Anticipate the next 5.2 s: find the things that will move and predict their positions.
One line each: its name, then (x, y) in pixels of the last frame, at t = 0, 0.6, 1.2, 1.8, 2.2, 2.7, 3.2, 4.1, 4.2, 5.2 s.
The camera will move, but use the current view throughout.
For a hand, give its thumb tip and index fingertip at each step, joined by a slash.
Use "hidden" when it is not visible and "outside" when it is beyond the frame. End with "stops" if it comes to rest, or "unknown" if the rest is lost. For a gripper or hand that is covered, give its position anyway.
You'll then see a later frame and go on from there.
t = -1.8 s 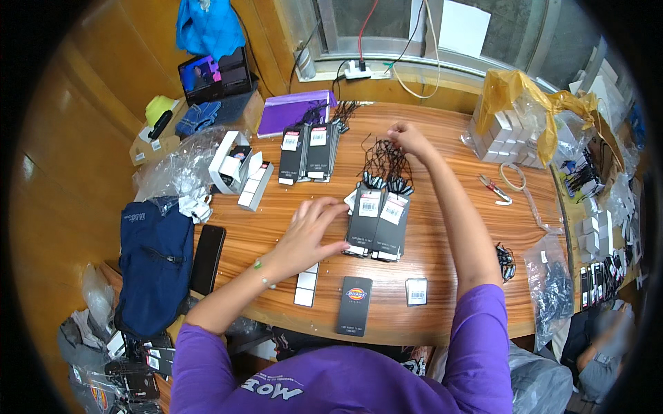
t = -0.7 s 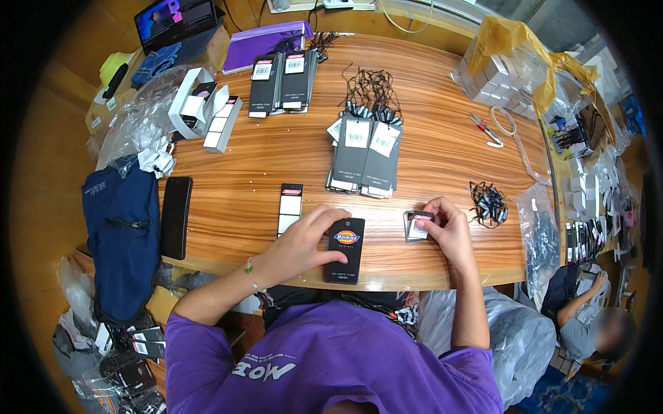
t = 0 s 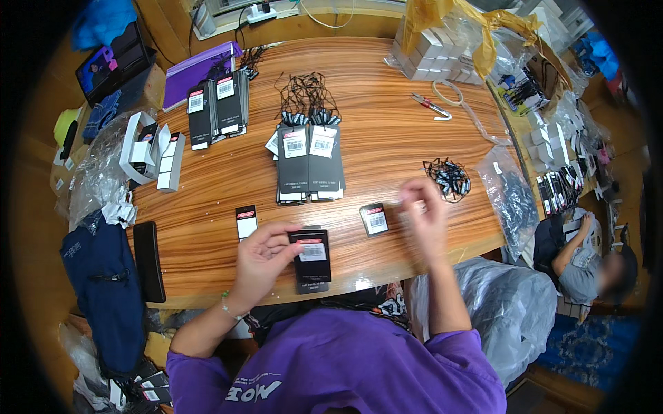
black Dickies hang tag: (311, 256) (297, 244) (243, 227) (207, 221) (206, 205) (180, 182) (178, 194) (182, 177) (179, 173) (201, 215)
small barcode tag: (311, 249) (297, 238) (240, 230) (205, 223) (203, 202) (174, 180) (171, 189) hidden hidden (190, 208)
black cord with plastic seal: hidden (464, 170) (267, 171) (179, 175) (211, 125) (186, 146) (187, 156) (205, 206) (206, 197) (215, 157)
left hand: (298, 248)/(296, 224) (282, 234)/(279, 208) (235, 225)/(238, 211) (204, 216)/(206, 199) (198, 197)/(196, 180) (174, 180)/(167, 164) (180, 185)/(174, 168) (186, 196)/(182, 181) (183, 196)/(176, 182) (211, 194)/(202, 168)
right hand: (403, 194)/(402, 191) (468, 166)/(468, 164) (291, 169)/(268, 152) (232, 126)/(213, 116) (212, 106)/(207, 102) (196, 146)/(187, 129) (195, 173)/(180, 145) (194, 173)/(185, 146) (189, 175)/(183, 150) (231, 82)/(227, 77)

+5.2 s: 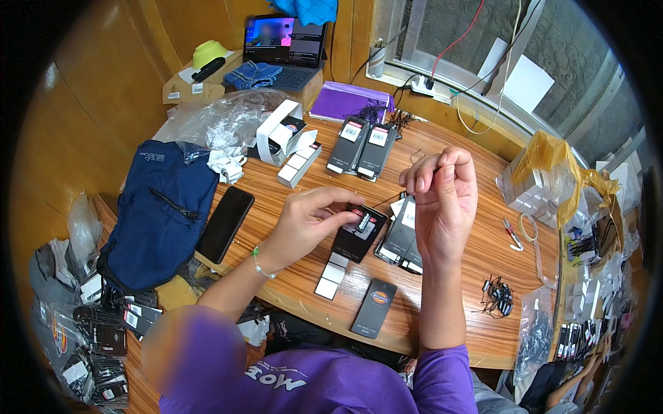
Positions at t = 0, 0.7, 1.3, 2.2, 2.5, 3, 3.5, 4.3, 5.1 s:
black Dickies hang tag: (358, 233) (426, 256) (344, 227) (328, 221) (318, 232) (355, 219) (369, 238) (333, 208) (339, 229)
small barcode tag: (362, 225) hidden hidden hidden hidden (353, 214) hidden hidden hidden
long white-paneled strip tag: (333, 273) (335, 267) (332, 211) (339, 192) (300, 171) (335, 196) (336, 210) (336, 230) hidden
black cord with plastic seal: (390, 200) (444, 220) (354, 224) (340, 214) (332, 221) (379, 183) (370, 206) (336, 194) (342, 210)
left hand: (352, 219)/(359, 195) (340, 258)/(349, 232) (330, 200)/(326, 186) (331, 206)/(334, 197) (317, 201)/(328, 191) (327, 205)/(331, 200) (362, 231)/(358, 207) (325, 196)/(322, 184) (333, 212)/(332, 207)
right hand: (447, 169)/(442, 161) (488, 197)/(492, 177) (356, 194)/(361, 181) (351, 197)/(353, 180) (350, 190)/(344, 174) (439, 160)/(427, 158) (432, 165)/(426, 160) (357, 197)/(363, 177) (343, 217)/(351, 197)

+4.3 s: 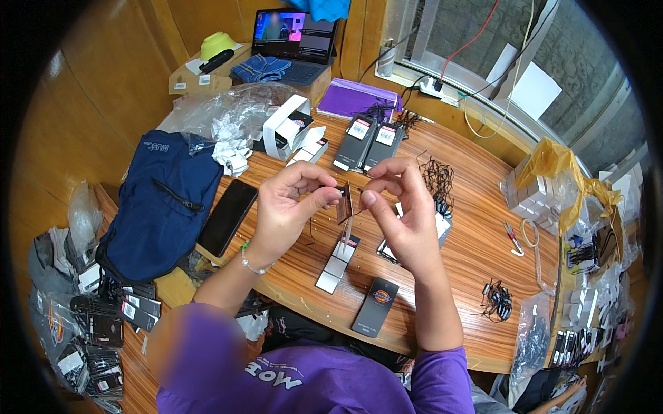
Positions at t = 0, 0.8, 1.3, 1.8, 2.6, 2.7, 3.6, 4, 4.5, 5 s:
black Dickies hang tag: (344, 205) (349, 226) (340, 232) (336, 231) (364, 225) (361, 226) (408, 232) (409, 228) stops
small barcode tag: hidden hidden hidden hidden (368, 211) (366, 213) (415, 221) (417, 215) stops
long white-paneled strip tag: (347, 227) hidden hidden hidden (350, 260) (352, 260) (396, 260) (399, 253) (399, 253) hidden
black cord with plastic seal: (345, 190) (350, 207) (349, 218) (346, 192) (380, 154) (396, 147) (444, 184) (443, 173) (427, 185) hidden
left hand: (335, 192)/(332, 180) (342, 209)/(341, 203) (339, 215)/(338, 211) (340, 191)/(335, 184) (359, 211)/(357, 171) (359, 211)/(357, 172) (406, 220)/(412, 202) (409, 215)/(415, 199) (397, 262)/(408, 232) (371, 316)/(387, 278)
right hand: (367, 195)/(374, 175) (352, 214)/(362, 194) (349, 227)/(354, 197) (341, 202)/(335, 211) (396, 164)/(378, 181) (398, 163)/(380, 178) (504, 135)/(496, 133) (474, 124)/(465, 127) (449, 157)/(448, 154) (435, 310)/(447, 293)

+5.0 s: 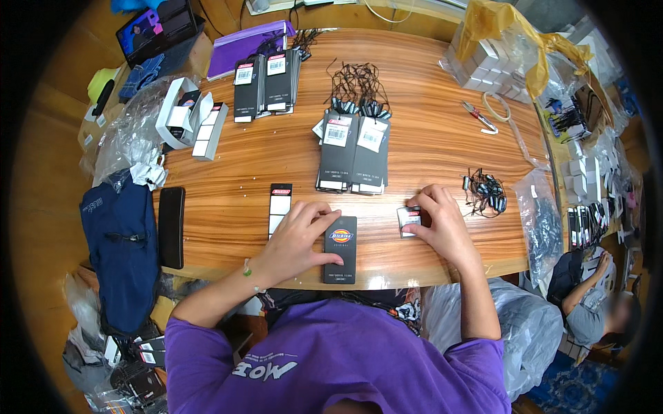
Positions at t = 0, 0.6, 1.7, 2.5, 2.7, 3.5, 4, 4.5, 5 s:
black Dickies hang tag: (340, 249) (331, 251) (342, 244) (324, 228) (310, 232) (272, 215) (210, 166) (216, 179) (213, 156)
small barcode tag: (410, 221) (402, 236) (340, 237) (316, 227) (305, 233) (236, 189) (200, 164) (204, 171) hidden
black cord with plastic seal: hidden hidden (471, 181) (389, 171) (284, 153) (266, 144) (239, 187) (249, 198) (236, 191)
left hand: (339, 261)/(338, 214) (327, 235)/(332, 215) (325, 227)/(331, 219) (319, 209)/(329, 202) (312, 217)/(321, 207) (268, 199)/(273, 194) (209, 160)/(198, 142) (215, 165)/(208, 150) (220, 169)/(214, 155)
right hand: (412, 227)/(417, 204) (404, 229)/(405, 222) (470, 178)/(478, 181) (407, 154)/(401, 132) (292, 146)/(284, 129) (312, 51)/(297, 42) (230, 157)/(229, 144) (229, 152)/(227, 140) (231, 157)/(223, 147)

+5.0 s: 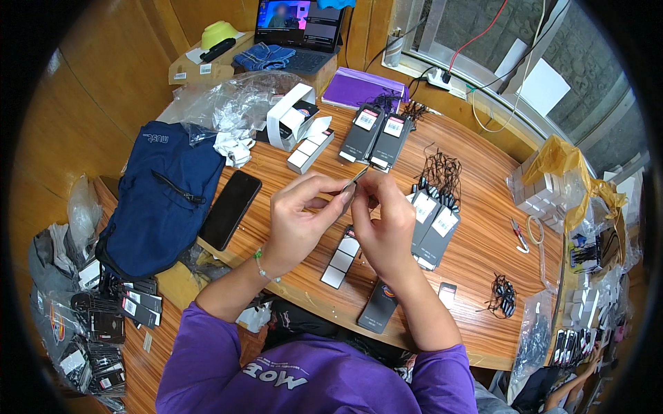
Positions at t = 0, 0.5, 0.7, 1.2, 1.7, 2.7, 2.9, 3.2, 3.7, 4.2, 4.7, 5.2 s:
black Dickies hang tag: (354, 184) (328, 163) (348, 183) (347, 185) (379, 229) (391, 252) (362, 218) (357, 228) (353, 225) (339, 219) (376, 229) (366, 221)
long white-paneled strip tag: (342, 259) (342, 259) (342, 259) (342, 259) (342, 259) (345, 206) (340, 208) (353, 189) (350, 192) (315, 181) (340, 220) hidden
black cord with plastic seal: (351, 221) (341, 210) (342, 206) (343, 208) (397, 195) (380, 221) (374, 223) (365, 226) (365, 224) (369, 187) (374, 203) (351, 205)
left hand: (346, 196)/(349, 182) (334, 191)/(346, 182) (334, 189)/(340, 179) (333, 188)/(341, 180) (359, 213)/(370, 190) (341, 188)/(339, 175) (338, 196)/(335, 181) (342, 202)/(343, 191) (344, 202)/(345, 193) (337, 206)/(346, 199) (357, 217)/(359, 205) (356, 214)/(347, 197)
right hand: (359, 192)/(364, 182) (357, 189)/(357, 169) (354, 190)/(357, 171) (356, 189)/(357, 181) (458, 163)/(447, 158) (377, 193)/(382, 168) (364, 191)/(372, 167) (363, 192)/(372, 169) (359, 192)/(366, 169) (391, 166)/(383, 168) (442, 159)/(434, 154) (403, 172)/(395, 162)

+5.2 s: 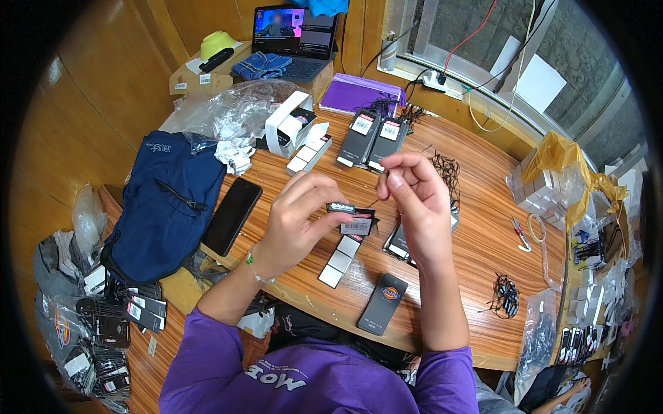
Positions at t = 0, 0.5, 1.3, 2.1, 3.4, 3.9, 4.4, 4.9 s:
black Dickies hang tag: (356, 223) (337, 227) (329, 215) (335, 244) (383, 247) (383, 247) (383, 247) (371, 239)
small barcode tag: (356, 224) (343, 229) hidden hidden (385, 257) (385, 257) (385, 257) (372, 244)
long white-paneled strip tag: hidden hidden hidden (341, 247) (280, 256) (279, 256) (280, 256) (284, 246)
black cord with plastic seal: (344, 208) (337, 202) (340, 207) (340, 212) hidden hidden hidden (296, 234)
left hand: (350, 217)/(341, 201) (331, 194)/(323, 202) (333, 193)/(332, 216) (332, 196)/(337, 217) (297, 287)/(289, 279) (297, 287)/(290, 282) (298, 288)/(289, 283) (300, 222)/(279, 229)
right hand: (393, 174)/(386, 165) (352, 206)/(356, 192) (348, 212)/(357, 190) (346, 215)/(343, 199) (412, 190)/(414, 182) (400, 191)/(400, 186) (403, 193)/(402, 182) (361, 200)/(358, 197)

